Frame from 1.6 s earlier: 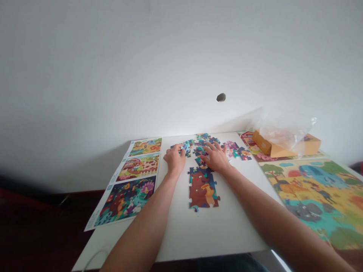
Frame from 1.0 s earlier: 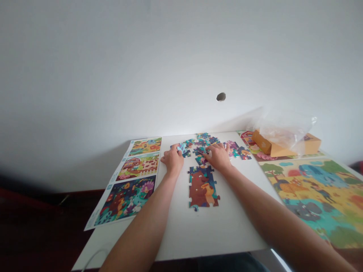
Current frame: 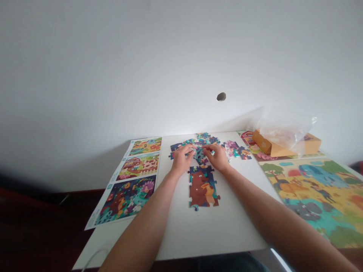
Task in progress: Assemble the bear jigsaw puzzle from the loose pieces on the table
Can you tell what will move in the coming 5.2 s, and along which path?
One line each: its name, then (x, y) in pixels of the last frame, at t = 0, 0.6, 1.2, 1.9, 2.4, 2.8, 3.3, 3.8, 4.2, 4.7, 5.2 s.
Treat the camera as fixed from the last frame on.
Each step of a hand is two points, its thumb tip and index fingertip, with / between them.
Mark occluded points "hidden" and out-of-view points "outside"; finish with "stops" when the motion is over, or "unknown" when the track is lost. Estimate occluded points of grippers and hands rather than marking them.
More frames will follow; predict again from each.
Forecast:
teal leaf-pattern corner puzzle piece: (189, 153) (190, 153) (189, 153) (194, 154) (191, 154) (194, 154) (195, 154) (195, 153) (196, 161) (197, 199) (200, 217)
left hand: (194, 152)/(195, 149) (193, 151)/(195, 148) (183, 152)/(186, 149) (192, 151)/(194, 149) (183, 149)/(185, 151) (191, 150)/(193, 147) (192, 151)/(193, 149) (192, 150)/(193, 148) (192, 151)/(194, 151) (200, 159)/(204, 157) (201, 160)/(205, 158)
right hand: (205, 150)/(202, 148) (205, 151)/(201, 148) (204, 156)/(202, 153) (198, 161)/(198, 150) (196, 163)/(198, 152) (196, 162)/(198, 151) (197, 161)/(195, 145) (198, 159)/(196, 144) (200, 157)/(197, 152) (201, 194)/(196, 189) (201, 211)/(198, 207)

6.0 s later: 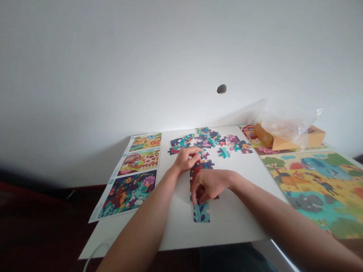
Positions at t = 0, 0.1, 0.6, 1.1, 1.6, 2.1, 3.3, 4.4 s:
teal leaf-pattern corner puzzle piece: (201, 212) (200, 213) (201, 216) (201, 215) (199, 220) (189, 216) (190, 216) (183, 215)
right hand: (203, 204)/(195, 206) (203, 205)/(193, 205) (202, 198)/(194, 201) (208, 211)/(193, 211) (203, 218)/(190, 218) (191, 214)/(185, 202) (200, 210)/(187, 206) (194, 204)/(184, 205)

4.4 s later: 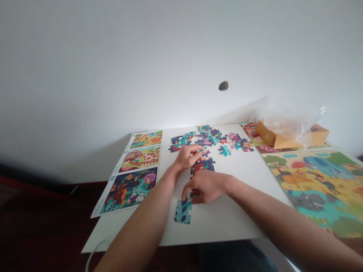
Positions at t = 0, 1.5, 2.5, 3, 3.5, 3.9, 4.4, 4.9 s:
teal leaf-pattern corner puzzle piece: (184, 212) (178, 202) stops
left hand: (202, 153)/(207, 152) (188, 148)/(187, 143) (202, 156)/(205, 148) (202, 156)/(205, 151) (200, 152)/(198, 149) (195, 150)/(201, 147) (199, 152)/(201, 148) (198, 151)/(200, 148)
right hand: (194, 202)/(184, 202) (203, 154)/(201, 147) (207, 147)/(206, 140) (209, 147)/(207, 140) (212, 147)/(216, 143) (209, 148)/(206, 142) (208, 145)/(212, 137) (206, 146)/(208, 141)

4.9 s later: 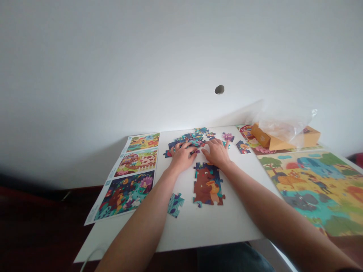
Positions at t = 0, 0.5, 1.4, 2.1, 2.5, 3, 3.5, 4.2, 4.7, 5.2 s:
purple and orange puzzle piece: (243, 147) (243, 147) (236, 144) stops
left hand: (196, 154)/(197, 150) (195, 153)/(196, 150) (193, 152)/(188, 145) (188, 152)/(187, 144) (182, 155)/(187, 141) (184, 152)/(185, 145) (188, 151)/(183, 143) (191, 153)/(182, 141) (191, 153)/(187, 141) (185, 154)/(190, 144)
right hand: (203, 148)/(205, 144) (207, 147)/(215, 140) (214, 147)/(212, 139) (212, 150)/(205, 145) (199, 155)/(197, 152) (206, 150)/(204, 146) (210, 145)/(214, 142) (208, 149)/(204, 148) (207, 150)/(203, 149) (202, 152)/(201, 150)

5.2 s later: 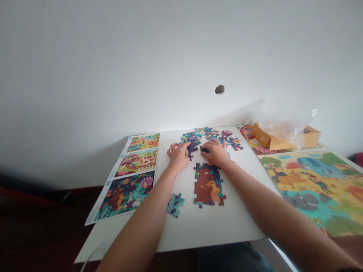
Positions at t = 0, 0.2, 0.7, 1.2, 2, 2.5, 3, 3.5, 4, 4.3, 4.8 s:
left hand: (185, 154)/(190, 144) (181, 154)/(188, 144) (191, 152)/(192, 149) (180, 151)/(183, 146) (184, 150)/(182, 145) (184, 150)/(182, 147) (185, 150)/(186, 145) (186, 151)/(188, 146) (184, 149)/(182, 146) stops
right hand: (203, 152)/(201, 150) (203, 151)/(203, 150) (202, 153)/(197, 143) (197, 155)/(197, 149) (210, 148)/(208, 144) (202, 142)/(204, 137) (200, 143)/(197, 142) (202, 146)/(196, 145) (196, 145)/(195, 144) (195, 146)/(193, 141) (198, 145)/(196, 144)

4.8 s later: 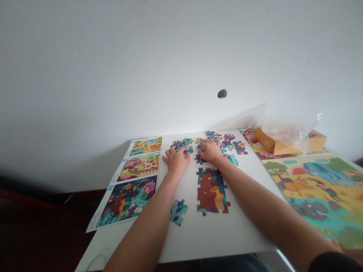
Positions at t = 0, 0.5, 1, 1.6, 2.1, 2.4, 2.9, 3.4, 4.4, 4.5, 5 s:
left hand: (187, 154)/(186, 149) (186, 154)/(187, 150) (176, 156)/(174, 144) (178, 155)/(183, 145) (185, 163)/(197, 152) (183, 159)/(194, 150) (184, 154)/(188, 150) (195, 157)/(196, 150) (195, 156)/(194, 154) (195, 156)/(195, 152) (186, 152)/(188, 148)
right hand: (201, 149)/(198, 147) (199, 150)/(196, 147) (196, 152)/(194, 149) (204, 157)/(204, 145) (220, 154)/(221, 142) (204, 152)/(217, 140) (210, 149)/(213, 146) (213, 150)/(210, 142) (207, 154)/(203, 145) (207, 153)/(203, 146) (204, 155)/(202, 147)

